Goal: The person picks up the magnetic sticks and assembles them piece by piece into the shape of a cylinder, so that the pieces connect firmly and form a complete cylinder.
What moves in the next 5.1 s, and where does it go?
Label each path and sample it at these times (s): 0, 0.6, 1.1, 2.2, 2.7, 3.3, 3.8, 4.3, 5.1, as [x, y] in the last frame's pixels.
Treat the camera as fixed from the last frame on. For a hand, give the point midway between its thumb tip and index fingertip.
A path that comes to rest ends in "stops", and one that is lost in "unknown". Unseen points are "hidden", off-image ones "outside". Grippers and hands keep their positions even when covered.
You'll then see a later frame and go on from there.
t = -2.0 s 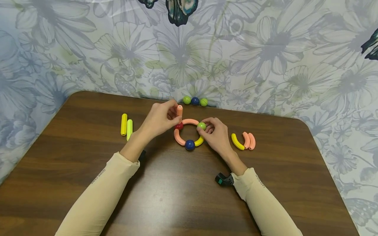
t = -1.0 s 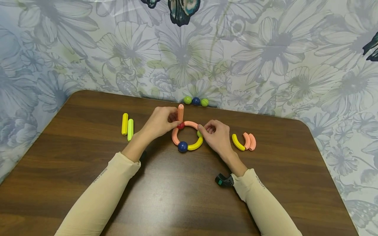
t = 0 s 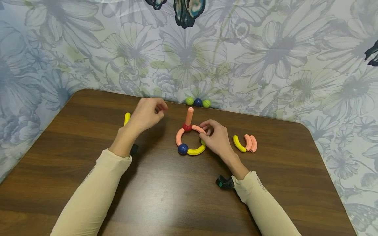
ring of curved magnetic sticks and balls: [191, 140] [192, 140] [196, 137] stops
straight pink magnetic stick: [189, 117] [190, 117] [196, 114] [205, 113] stops
straight yellow magnetic stick: [127, 119] [127, 119] [127, 123] [147, 108] [174, 114] [187, 122] [185, 122] stops
left hand: [159, 111] [119, 116] [121, 117] [142, 102] [169, 111] [182, 120] [181, 120] [180, 120] [179, 130]
right hand: [196, 130] [196, 130] [200, 129] [203, 127] [194, 120] [194, 122] stops

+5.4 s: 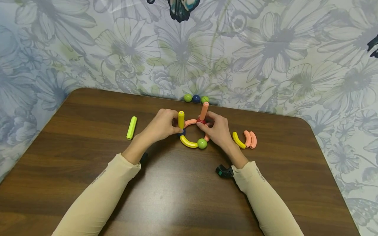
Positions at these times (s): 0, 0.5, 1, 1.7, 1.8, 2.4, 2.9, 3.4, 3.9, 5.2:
ring of curved magnetic sticks and balls: [194, 133] [191, 132] [187, 130] [188, 126] [188, 125] [189, 124] [189, 124] [190, 125] [190, 125] [194, 126]
straight pink magnetic stick: [204, 111] [204, 111] [203, 113] [205, 113] [206, 112] [207, 111] [207, 111] [207, 111] [207, 111] [211, 112]
straight yellow magnetic stick: [181, 120] [178, 114] [176, 110] [181, 104] [182, 103] [183, 102] [183, 102] [183, 102] [183, 102] [187, 104]
straight lime green magnetic stick: [132, 128] [132, 128] [132, 128] [132, 128] [131, 128] [136, 121] [170, 114] [186, 123] [187, 123] [191, 126]
left hand: [177, 127] [174, 123] [172, 118] [135, 114] [132, 120] [134, 121] [166, 115] [182, 124] [183, 128] [175, 120]

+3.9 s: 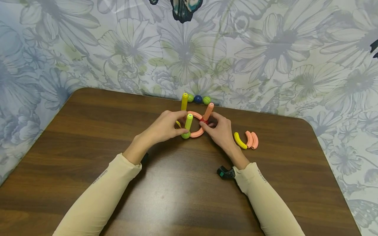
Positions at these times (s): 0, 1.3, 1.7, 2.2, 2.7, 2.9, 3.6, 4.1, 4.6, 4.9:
ring of curved magnetic sticks and balls: [191, 125] [195, 126] [199, 129] [203, 135] [200, 138] stops
straight pink magnetic stick: [209, 111] [213, 112] [217, 115] [220, 118] [214, 118] stops
straight yellow magnetic stick: [184, 102] [188, 104] [192, 108] [193, 116] [188, 124] stops
straight lime green magnetic stick: [188, 123] [193, 126] [199, 130] [207, 138] [208, 143] stops
lime green magnetic ball: [190, 98] [190, 98] [190, 98] [190, 98] [190, 99] [188, 98] [200, 98] [216, 101] [218, 106] [216, 106]
left hand: [184, 128] [176, 120] [178, 100] [187, 100] [187, 100] [185, 99] [198, 98] [212, 100] [214, 106] [213, 105]
right hand: [197, 120] [202, 120] [205, 122] [207, 125] [202, 126] stops

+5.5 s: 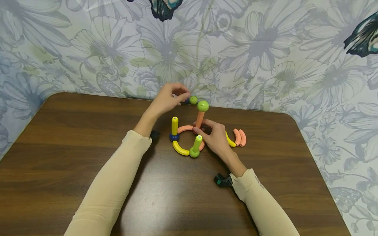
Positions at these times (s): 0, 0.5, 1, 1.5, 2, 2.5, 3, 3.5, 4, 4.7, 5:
ring of curved magnetic sticks and balls: [188, 140] [189, 140] [190, 136] [193, 131] stops
straight pink magnetic stick: [200, 119] [201, 118] [204, 116] [210, 115] stops
straight yellow magnetic stick: [175, 126] [175, 126] [178, 119] [184, 111] stops
straight lime green magnetic stick: [197, 144] [197, 144] [196, 139] [195, 132] stops
lime green magnetic ball: [203, 106] [203, 106] [208, 104] [215, 102] stops
dark blue magnetic ball: [187, 100] [185, 100] [181, 104] [179, 104] [177, 106] [182, 87] [187, 93] [188, 96] stops
left hand: [186, 95] [183, 101] [179, 104] [177, 105] [174, 105] [179, 87] [185, 94] [186, 98] [185, 97] [177, 90] [180, 100]
right hand: [189, 126] [189, 126] [193, 123] [198, 121] stops

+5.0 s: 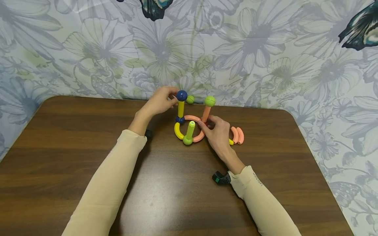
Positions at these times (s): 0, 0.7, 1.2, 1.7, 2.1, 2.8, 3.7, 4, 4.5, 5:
lime green magnetic ball: [190, 100] [191, 99] [187, 100] [178, 105] [170, 109] [162, 118] [162, 101] [180, 105] [195, 119] [194, 118]
left hand: [176, 99] [186, 100] [183, 99] [175, 104] [167, 109] [159, 118] [159, 101] [176, 105] [193, 119] [191, 119]
right hand: [195, 120] [196, 120] [196, 120] [196, 120] [196, 120] [196, 120] [194, 135] [188, 138] [185, 141] [185, 142]

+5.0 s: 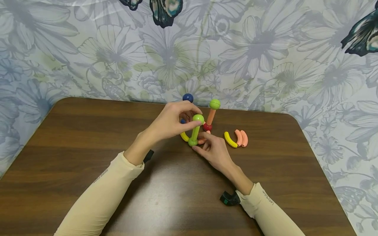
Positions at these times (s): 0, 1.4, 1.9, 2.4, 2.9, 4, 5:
curved yellow magnetic stick: [229, 140] [229, 140] [229, 140] [224, 140] [224, 134] [219, 127] [204, 120]
left hand: [196, 120] [172, 97] [178, 118] [181, 122] stops
right hand: [189, 143] [195, 140] [217, 132] [218, 140] [216, 136] [210, 130] [203, 127]

